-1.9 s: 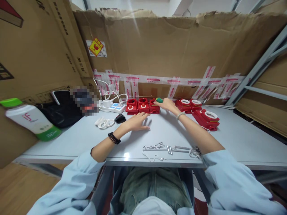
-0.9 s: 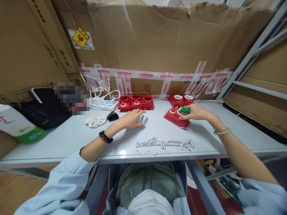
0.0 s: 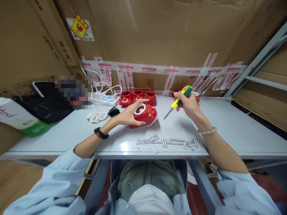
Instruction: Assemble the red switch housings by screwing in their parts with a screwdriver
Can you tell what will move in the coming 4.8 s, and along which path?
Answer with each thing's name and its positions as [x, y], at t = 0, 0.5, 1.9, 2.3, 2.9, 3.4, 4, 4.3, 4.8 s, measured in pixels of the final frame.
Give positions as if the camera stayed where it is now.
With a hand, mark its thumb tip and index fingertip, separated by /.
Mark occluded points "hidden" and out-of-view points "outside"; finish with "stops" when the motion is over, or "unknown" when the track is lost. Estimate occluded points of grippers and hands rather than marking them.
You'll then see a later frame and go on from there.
green and yellow screwdriver: [178, 102] [177, 101] [175, 104] [174, 102] [178, 103] [163, 112] [161, 116] [162, 113] [155, 122]
red switch housing with white ring: [144, 115] [144, 114] [142, 112] [141, 112] [143, 110] [146, 111] [146, 114] [145, 112] [140, 107]
white string: [152, 123] [150, 122] [148, 121] [148, 120] [148, 120] [151, 120] [153, 122] [152, 121] [143, 121]
left hand: [145, 123]/[150, 102] [144, 122]/[148, 102] [143, 119]/[145, 101] [142, 118]/[145, 100] [143, 118]/[146, 100] [145, 120]/[150, 102] [144, 122]/[151, 105] [144, 120]/[150, 104] [141, 115]/[143, 98]
right hand: [173, 92]/[176, 99] [176, 95]/[177, 98] [173, 101]/[178, 96] [173, 98]/[176, 96] [169, 103]/[172, 101] [156, 114]/[164, 117] [159, 119]/[165, 120] [159, 119]/[163, 118] [154, 125]/[153, 124]

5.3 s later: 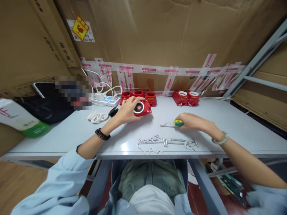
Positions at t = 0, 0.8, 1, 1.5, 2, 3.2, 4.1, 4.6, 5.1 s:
green and yellow screwdriver: [178, 123] [172, 106] [169, 105] [166, 103] [162, 107] [162, 104] stops
red switch housing with white ring: [141, 108] [148, 120] stops
white string: [168, 125] [180, 133] stops
left hand: [142, 116]/[144, 100] [153, 126]/[156, 110] [154, 126]/[157, 110] [154, 126]/[157, 110] [153, 126]/[156, 110] [153, 126]/[156, 110] [154, 126]/[157, 110] [153, 126]/[156, 110] [162, 117]/[162, 116]
right hand: [182, 128]/[184, 127] [167, 95]/[174, 96] [166, 94]/[170, 93] [162, 92]/[167, 93] [156, 93]/[163, 96] [153, 93]/[162, 95] [159, 97]/[159, 92] [159, 104]/[156, 93] [158, 102]/[159, 91]

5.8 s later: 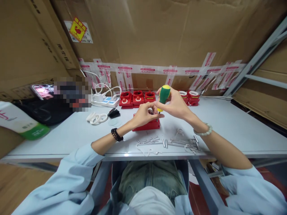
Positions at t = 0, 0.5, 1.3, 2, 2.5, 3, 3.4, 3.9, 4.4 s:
green and yellow screwdriver: [162, 103] [161, 102] [163, 101] [162, 101] [162, 102] [161, 100] [161, 100] [162, 99] [175, 91]
left hand: [163, 115]/[158, 113] [163, 118]/[160, 113] [160, 121]/[155, 120] [157, 120]/[155, 121] [158, 120]/[155, 119] [157, 120]/[155, 120] [157, 118]/[154, 118] [156, 117]/[154, 119] [150, 131]/[152, 132]
right hand: [156, 103]/[158, 96] [154, 99]/[158, 97] [158, 98]/[159, 86] [156, 100]/[160, 87] [153, 102]/[161, 95] [153, 103]/[159, 94] [156, 102]/[159, 87] [159, 100]/[162, 86] [171, 85]/[175, 73]

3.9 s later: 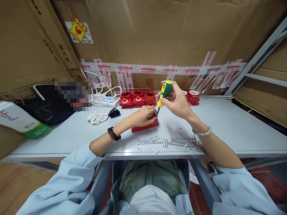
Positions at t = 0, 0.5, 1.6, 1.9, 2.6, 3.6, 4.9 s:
green and yellow screwdriver: [162, 99] [175, 91] [165, 96] [165, 98] [163, 99] stops
left hand: [156, 117]/[154, 118] [150, 130]/[152, 131] [153, 128]/[154, 113] [153, 131]/[157, 115] [154, 131]/[156, 116] [154, 131]/[157, 114] [161, 110]/[161, 112]
right hand: [159, 99]/[162, 86] [171, 84]/[175, 72] [161, 93]/[171, 80] [160, 95]/[168, 81] [154, 94]/[161, 84] [160, 92]/[157, 80] [156, 91]/[159, 86]

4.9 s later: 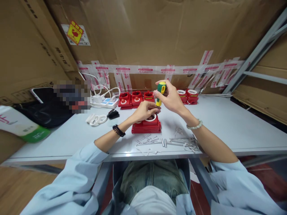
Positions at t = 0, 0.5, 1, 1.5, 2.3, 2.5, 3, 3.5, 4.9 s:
green and yellow screwdriver: [160, 98] [159, 97] [159, 97] [160, 97] [161, 98] [158, 98] [156, 97] [161, 92] [168, 88]
left hand: [159, 110]/[160, 112] [160, 109]/[159, 105] [160, 110]/[160, 108] [161, 110]/[161, 110] [161, 110]/[161, 108] [161, 110]/[157, 108] [161, 109]/[158, 109] [156, 114]/[156, 116] [157, 117]/[157, 114]
right hand: [154, 92]/[156, 86] [154, 92]/[159, 85] [155, 93]/[158, 87] [155, 93]/[159, 87] [155, 95]/[158, 90] [154, 97]/[158, 91] [154, 97]/[156, 95] [158, 91]/[161, 90] [164, 87]/[167, 86]

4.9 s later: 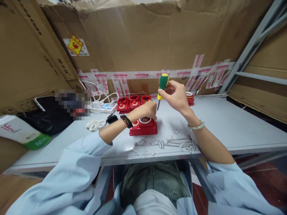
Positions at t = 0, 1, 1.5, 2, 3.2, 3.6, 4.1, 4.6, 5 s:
green and yellow screwdriver: [161, 91] [162, 93] [160, 94] [160, 95] [159, 96] stops
left hand: [154, 119]/[154, 117] [149, 132]/[152, 134] [133, 140]/[136, 140] [147, 144]/[149, 137] [152, 148]/[157, 143] [147, 147]/[155, 144] [133, 147]/[133, 144] [128, 146]/[129, 148] [143, 146]/[144, 137]
right hand: [158, 90]/[161, 89] [159, 91]/[161, 90] [157, 94]/[159, 92] [156, 94]/[159, 93] [156, 95]/[159, 93] stops

